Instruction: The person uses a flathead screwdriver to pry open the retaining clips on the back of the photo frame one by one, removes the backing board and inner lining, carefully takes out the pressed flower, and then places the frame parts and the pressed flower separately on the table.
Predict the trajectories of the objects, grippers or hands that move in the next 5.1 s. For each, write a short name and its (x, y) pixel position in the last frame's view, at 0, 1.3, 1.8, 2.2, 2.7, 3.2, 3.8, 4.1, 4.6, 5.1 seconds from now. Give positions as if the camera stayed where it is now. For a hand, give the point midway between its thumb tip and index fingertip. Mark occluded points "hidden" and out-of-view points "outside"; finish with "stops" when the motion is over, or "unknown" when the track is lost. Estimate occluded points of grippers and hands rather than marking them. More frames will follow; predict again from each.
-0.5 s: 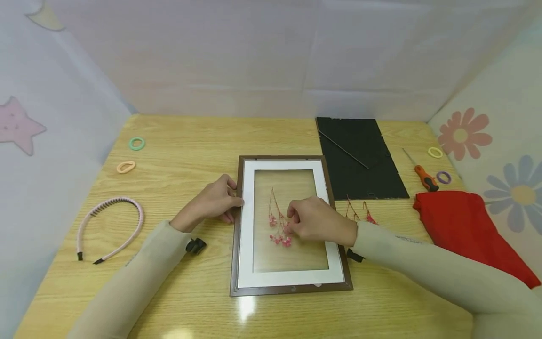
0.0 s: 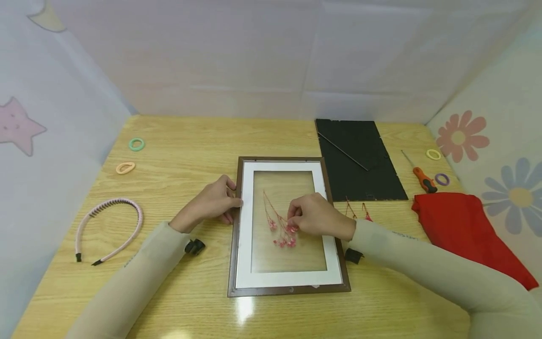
large pink pressed flower sprig: (280, 225) (361, 190) (389, 202) (393, 219) (390, 222) stops
left hand: (232, 197) (233, 196) (232, 196) (232, 196) (229, 207) (229, 226) (231, 231) stops
right hand: (283, 222) (364, 192) (389, 203) (393, 218) (394, 224) (370, 213) (290, 287) stops

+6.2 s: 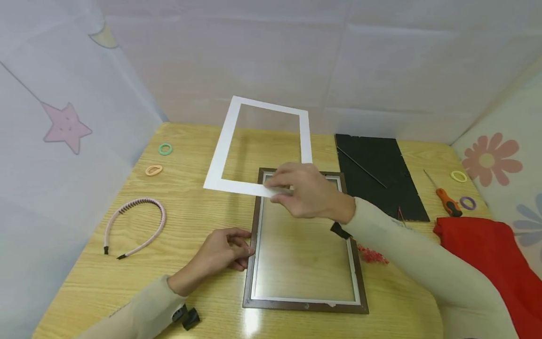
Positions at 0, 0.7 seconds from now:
white mat board: (263, 146) (212, 149)
right hand: (260, 195) (202, 184)

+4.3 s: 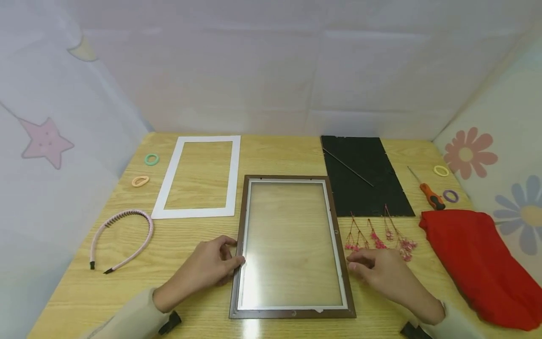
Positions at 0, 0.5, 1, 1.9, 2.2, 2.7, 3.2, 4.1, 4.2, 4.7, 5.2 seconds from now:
clear plastic sheet: (290, 244) (290, 244) (289, 243) (290, 245) (291, 245) (293, 243) (294, 243) (300, 242) (310, 239) (336, 159) (308, 96)
left hand: (234, 252) (236, 263) (230, 259) (236, 263) (236, 264) (234, 264) (232, 258) (233, 258) (233, 259) (233, 233) (234, 236)
right hand: (339, 264) (336, 271) (339, 267) (344, 270) (342, 271) (339, 266) (332, 243) (336, 233) (340, 229) (370, 165) (339, 107)

